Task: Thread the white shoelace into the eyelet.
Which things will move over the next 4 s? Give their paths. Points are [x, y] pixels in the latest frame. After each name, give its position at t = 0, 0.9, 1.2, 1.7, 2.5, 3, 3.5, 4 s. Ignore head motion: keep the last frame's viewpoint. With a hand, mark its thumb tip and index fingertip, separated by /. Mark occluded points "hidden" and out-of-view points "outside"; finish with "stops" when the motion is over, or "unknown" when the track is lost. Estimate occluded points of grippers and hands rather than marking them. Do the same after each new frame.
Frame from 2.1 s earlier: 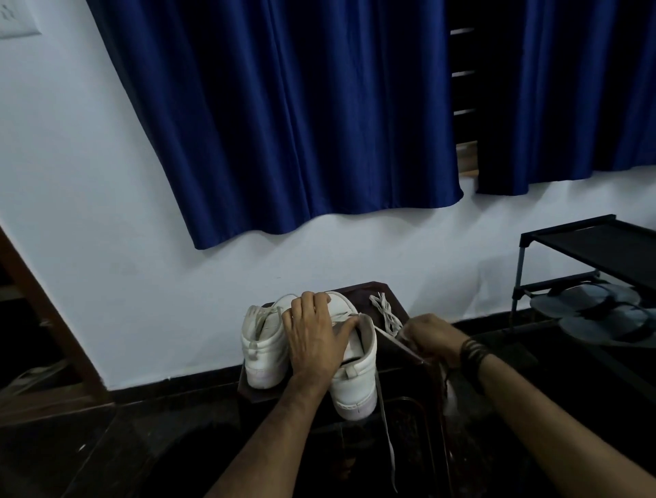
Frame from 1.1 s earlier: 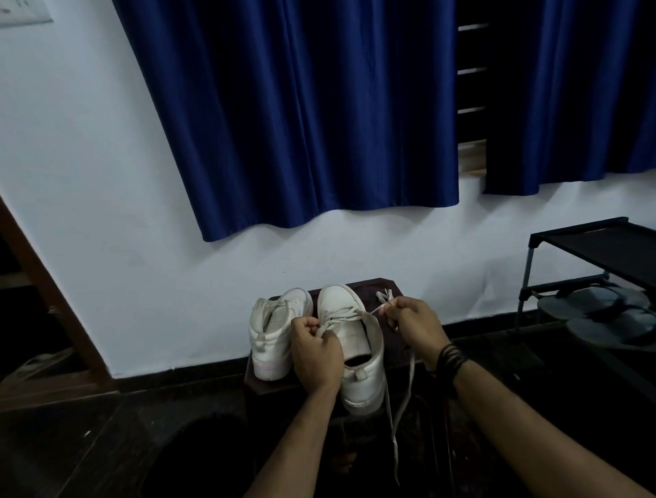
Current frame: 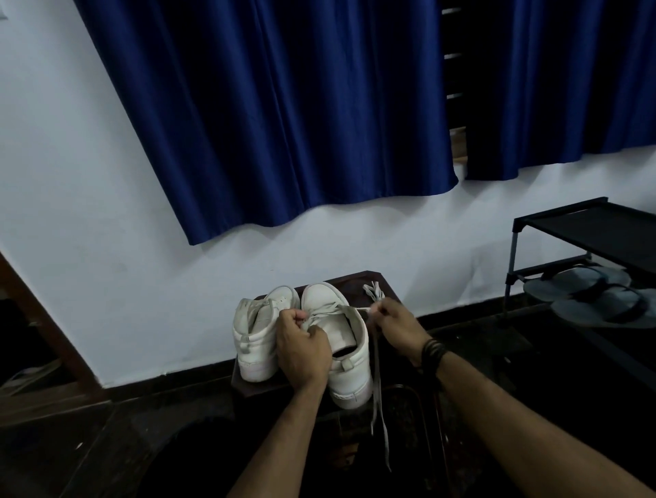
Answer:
long white shoelace: [369, 310] [358, 313] [352, 305] [357, 257] [353, 210] [354, 218] [318, 303] [319, 308]
left hand: [310, 332]/[304, 317] [311, 333]/[308, 319] [312, 335]/[310, 321] [318, 317]/[307, 308] [303, 266]/[316, 281] [311, 306]/[307, 326] [283, 331]/[285, 326] [297, 320]/[309, 324]
right hand: [372, 310]/[369, 319] [348, 303]/[362, 321] [350, 298]/[355, 304] [362, 232]/[356, 256] [410, 136]/[422, 165] [354, 223]/[341, 232] [332, 304]/[312, 296] [330, 310]/[316, 299]

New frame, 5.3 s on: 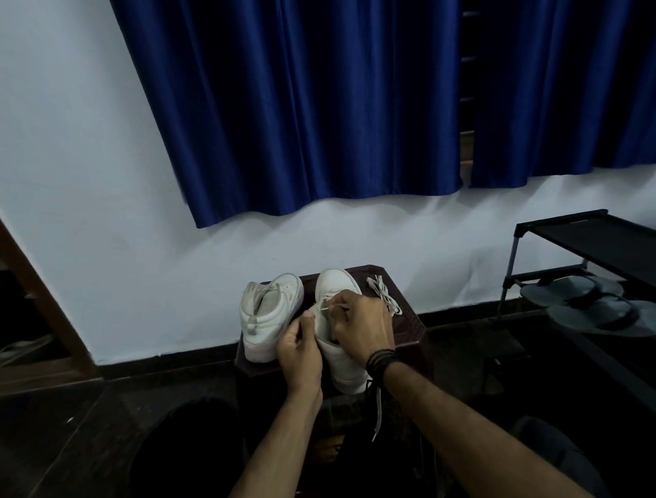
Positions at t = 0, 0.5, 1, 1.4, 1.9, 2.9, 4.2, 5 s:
long white shoelace: [331, 306] [332, 305] [325, 306] [308, 295] [312, 300] [313, 303] [374, 292] [387, 264]
left hand: [306, 314]/[318, 314] [311, 312]/[320, 306] [313, 317]/[320, 311] [279, 276]/[287, 272] [299, 294]/[310, 281] [312, 310]/[310, 322] [327, 325]/[323, 318] [317, 311]/[307, 302]
right hand: [333, 308]/[332, 307] [332, 309]/[331, 307] [329, 302]/[328, 300] [318, 299]/[346, 283] [310, 303]/[354, 291] [311, 307]/[358, 293] [376, 282]/[378, 299] [394, 250]/[389, 269]

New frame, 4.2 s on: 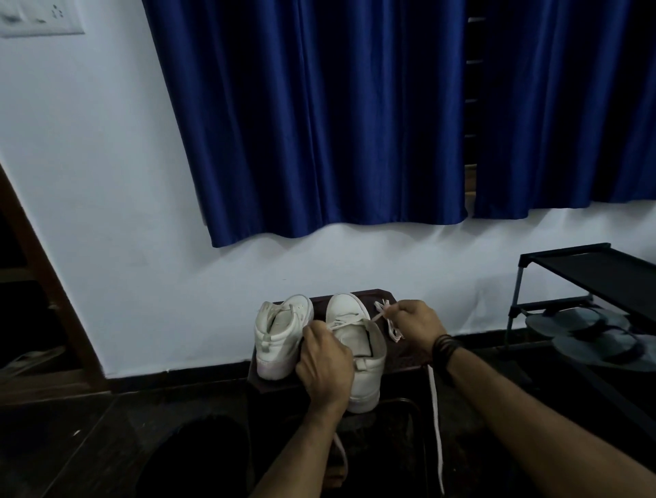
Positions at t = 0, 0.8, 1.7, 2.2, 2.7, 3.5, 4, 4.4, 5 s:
long white shoelace: [380, 315] [393, 290] [398, 279] [389, 316] [387, 327] [369, 313] [382, 310] [379, 300] [373, 316]
left hand: [336, 345]/[332, 338] [327, 331]/[317, 323] [424, 314]/[430, 320] [365, 306]/[371, 317] [357, 317]/[354, 329] [343, 332]/[343, 324] [372, 336]/[370, 333] [382, 334]/[367, 331] [358, 323]/[361, 334]
right hand: [383, 306]/[384, 322] [400, 278]/[395, 294] [408, 258]/[391, 251] [408, 293]/[393, 291] [409, 299]/[395, 308] [370, 300]/[362, 306] [385, 295]/[379, 292] [383, 293]/[382, 278] [378, 320]/[374, 303]

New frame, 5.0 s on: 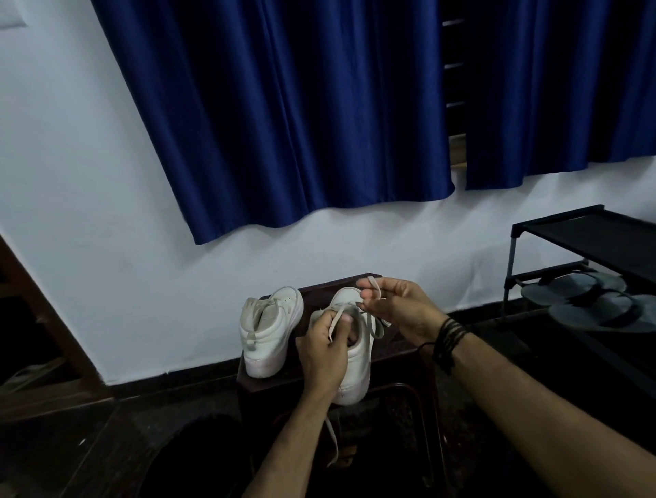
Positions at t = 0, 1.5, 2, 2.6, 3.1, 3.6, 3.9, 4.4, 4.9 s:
long white shoelace: [359, 303] [337, 294] [325, 309] [324, 315] [326, 320] [317, 323] [319, 320] [321, 320] [311, 317]
left hand: [343, 312]/[349, 322] [317, 309]/[321, 324] [310, 321]/[316, 328] [312, 326]/[310, 320] [308, 323]/[314, 324] [306, 326]/[313, 333] [311, 326]/[313, 319] [312, 323]/[317, 315] [303, 324]/[311, 324]
right hand: [365, 307]/[359, 289] [339, 284]/[339, 304] [324, 305]/[326, 309] [325, 311]/[327, 312] [329, 315]/[328, 316] [326, 317]/[326, 316] [332, 317]/[334, 317] [322, 316]/[335, 315] [323, 314]/[325, 316]

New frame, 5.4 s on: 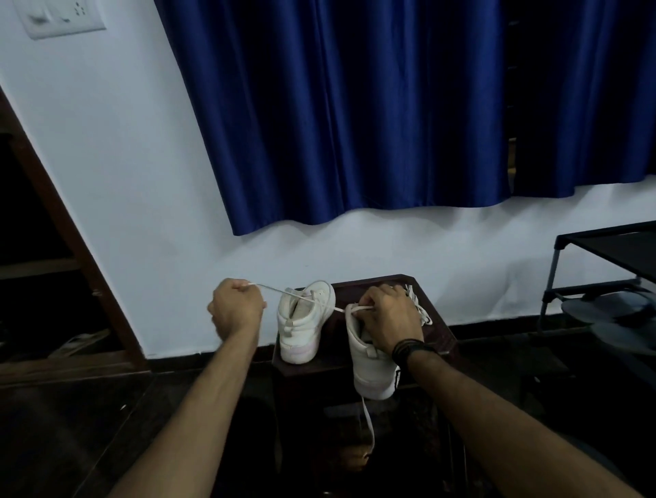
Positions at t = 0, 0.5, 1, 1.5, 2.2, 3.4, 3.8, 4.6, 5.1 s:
long white shoelace: [308, 299] [347, 313] [320, 304] [350, 312] [349, 333] [320, 288] [330, 305] [371, 301] [381, 304]
left hand: [247, 292]/[254, 286] [340, 315]/[347, 324] [266, 293]/[274, 292] [338, 311]/[346, 318] [345, 325]/[356, 328] [311, 237]/[315, 227] [299, 265]/[309, 261] [361, 301]/[373, 305] [370, 299]/[367, 307]
right hand: [359, 313]/[366, 311] [361, 313]/[365, 312] [357, 315]/[364, 316] [360, 316]/[365, 314] [360, 318]/[362, 309] [324, 253]/[315, 254] [359, 263]/[350, 265] [379, 307]/[388, 317] [392, 311]/[386, 310]

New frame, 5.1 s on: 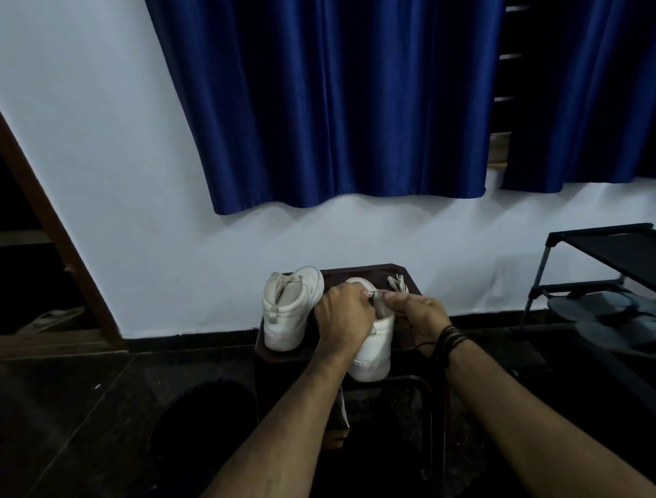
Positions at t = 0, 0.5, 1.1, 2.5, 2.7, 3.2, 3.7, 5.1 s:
white high-top sneaker: [369, 330] [368, 331] [367, 331] [372, 330] [373, 330] [375, 330] [373, 328] [370, 313]
long white shoelace: [373, 294] [375, 296] [376, 296] [404, 282] [415, 285] [406, 275] [404, 246] [359, 222]
left hand: [363, 288]/[359, 296] [367, 290]/[364, 295] [372, 294]/[364, 292] [379, 287]/[366, 293] [380, 287]/[366, 292] [377, 288]/[361, 292] [355, 288]/[341, 288] [336, 115]/[329, 121]
right hand: [384, 301]/[378, 300] [384, 304]/[376, 301] [374, 301]/[372, 300] [435, 271]/[423, 279] [458, 259]/[455, 259] [440, 265]/[422, 266] [424, 209]/[420, 207] [372, 107]/[376, 122]

